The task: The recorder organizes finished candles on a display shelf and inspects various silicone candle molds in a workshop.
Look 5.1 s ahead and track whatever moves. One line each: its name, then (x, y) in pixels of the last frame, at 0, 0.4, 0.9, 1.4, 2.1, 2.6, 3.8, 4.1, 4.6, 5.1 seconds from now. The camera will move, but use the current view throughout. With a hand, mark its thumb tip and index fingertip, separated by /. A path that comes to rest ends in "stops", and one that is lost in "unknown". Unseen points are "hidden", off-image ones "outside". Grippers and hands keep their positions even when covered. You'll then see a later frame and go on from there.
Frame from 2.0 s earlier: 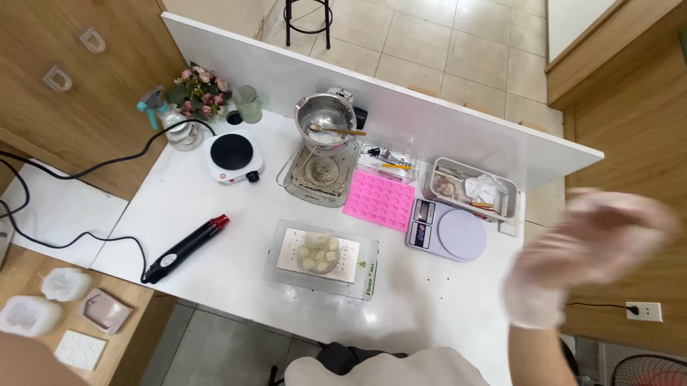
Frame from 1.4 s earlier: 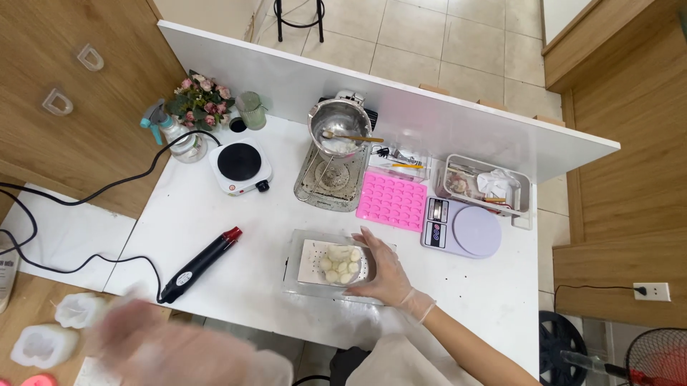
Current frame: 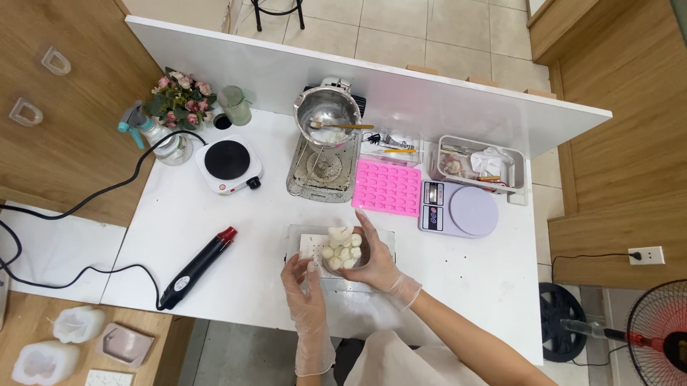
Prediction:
cream teddy bear candle: (341, 249) (344, 245) (389, 238) (540, 268) outside outside outside outside outside outside
left hand: (315, 269)/(299, 255) (317, 266)/(301, 251) (326, 248)/(334, 231) (429, 236)/(454, 232) (649, 325)/(655, 317) outside (602, 179)/(610, 174) (605, 132)/(615, 130) (650, 20)/(659, 28) outside
right hand: (341, 274)/(357, 212) (340, 272)/(359, 212) (365, 267)/(390, 201) (446, 277)/(496, 224) (656, 374)/outside outside outside outside outside outside

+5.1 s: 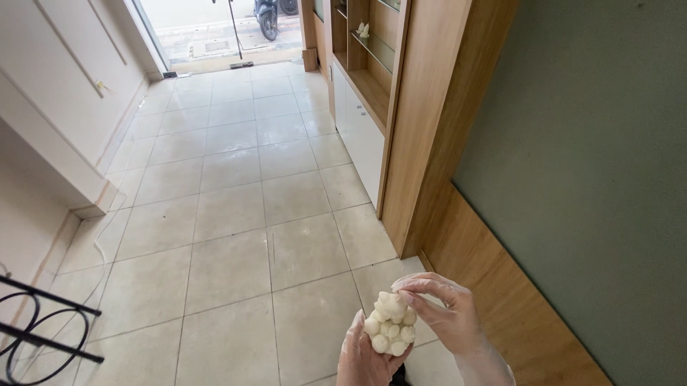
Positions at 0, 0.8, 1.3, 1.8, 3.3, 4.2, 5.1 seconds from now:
cream teddy bear candle: (391, 324) (351, 103) (335, 61) (353, 44) (396, 45) stops
left hand: (357, 317)/(393, 311) (327, 102)/(356, 112) (318, 56)/(342, 71) (345, 45)/(361, 59) (395, 59)/(402, 65) (384, 60)/(389, 65) (378, 70)/(384, 76)
right hand: (403, 301)/(401, 296) (353, 72)/(354, 76) (340, 36)/(341, 40) (355, 25)/(356, 26) (397, 52)/(406, 48) (392, 51)/(407, 43) (392, 57)/(414, 44)

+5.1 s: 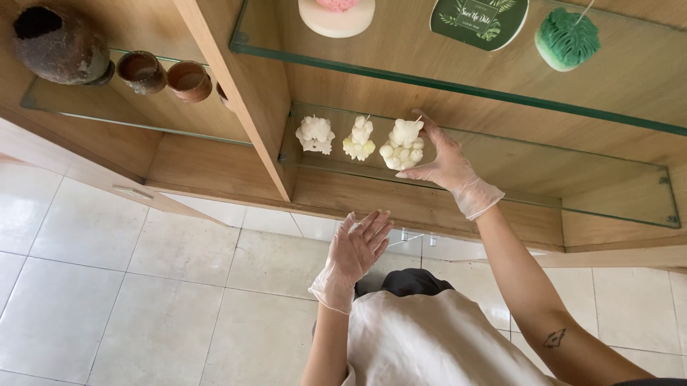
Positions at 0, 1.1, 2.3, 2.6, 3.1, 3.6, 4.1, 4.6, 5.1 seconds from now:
cream teddy bear candle: (403, 145) (407, 144) (406, 147) (398, 142) (387, 126) stops
pink heart candle on white base: (336, 9) (336, 9) (336, 9) (336, 9) (336, 9) (336, 9) (336, 9) (336, 9) outside
left hand: (352, 213)/(376, 210) (350, 218)/(375, 217) (355, 231)/(379, 231) (351, 239)/(378, 234) (333, 275)/(361, 269) (296, 279)/(322, 273) (288, 183)/(281, 156) outside outside
right hand: (397, 180)/(414, 112) (401, 178)/(418, 114) (401, 183)/(416, 118) (398, 177)/(408, 115) (394, 140)/(401, 96) (378, 128)/(383, 102) (385, 138)/(391, 110) (403, 136)/(407, 104) (408, 143)/(410, 105)

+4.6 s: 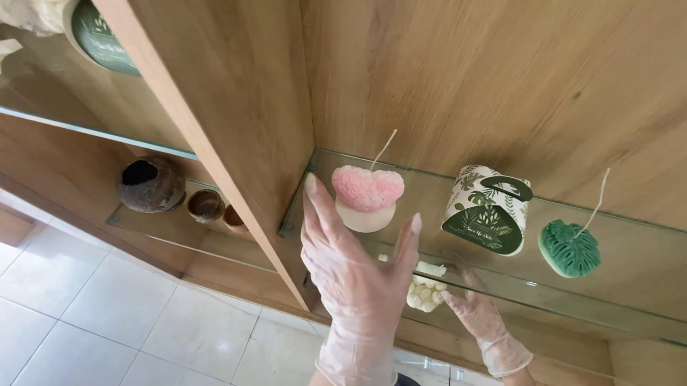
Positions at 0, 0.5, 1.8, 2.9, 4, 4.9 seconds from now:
pink heart candle on white base: (367, 195) (388, 195) (385, 230) (370, 180) (387, 179) (401, 155)
left hand: (414, 221)/(315, 188) (410, 203)/(349, 156) (436, 260)/(349, 184) (401, 184)/(333, 149) (406, 207)/(342, 167) (585, 238)/(541, 154)
right hand: (439, 296)/(447, 258) (443, 303)/(448, 262) (437, 286)/(443, 259) (438, 285)/(443, 255) (454, 283)/(459, 257) (485, 269)/(486, 266)

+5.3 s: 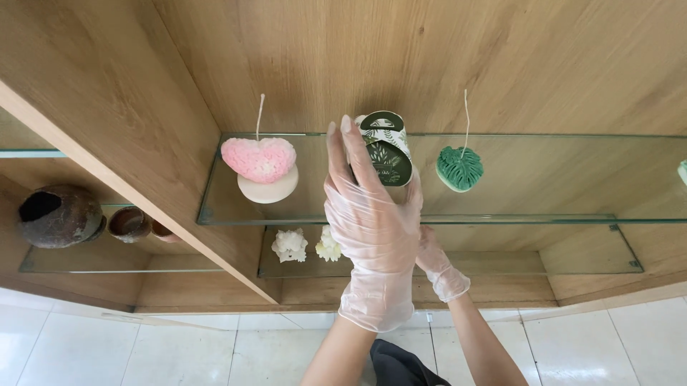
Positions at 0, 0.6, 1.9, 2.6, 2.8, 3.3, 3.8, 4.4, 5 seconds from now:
green and white leaf-print gift box: (383, 150) (352, 142) (350, 158) (301, 85) stops
green monstera leaf candle: (459, 168) (459, 168) (459, 168) (459, 168) (459, 168) (459, 168) (459, 168) (438, 126) (541, 98)
left hand: (408, 177)/(348, 123) (332, 182)/(305, 139) (390, 181)/(322, 149) (405, 180)/(321, 150) (408, 175)/(319, 157) (371, 200)/(293, 187) (374, 200)/(301, 168) (385, 206)/(314, 171) (384, 209)/(320, 170)
right hand: (401, 241)/(405, 237) (391, 233)/(390, 227) (397, 236)/(399, 242) (397, 231)/(398, 229) (398, 227)/(402, 199) (429, 206)/(481, 148) (403, 146)/(409, 64) (396, 132)/(455, 50) (574, 95)/(517, 43)

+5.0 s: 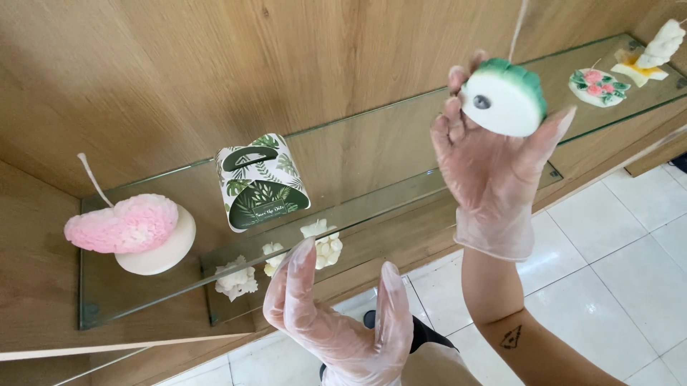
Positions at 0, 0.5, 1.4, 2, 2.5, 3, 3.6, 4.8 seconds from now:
green monstera leaf candle: (502, 98) (471, 95) (406, 137) (406, 144) (386, 161) (386, 161) (386, 161) hidden
left hand: (383, 269)/(301, 255) (387, 275)/(314, 255) (394, 266)/(328, 246) (395, 267)/(331, 239) (370, 275)/(305, 268) (275, 362)/outside outside outside
right hand: (567, 113)/(481, 52) (526, 91)/(432, 74) (401, 177)/(403, 91) (405, 183)/(399, 96) (405, 185)/(396, 91) (383, 197)/(375, 96) (342, 215)/(343, 109) (348, 239)/(336, 220)

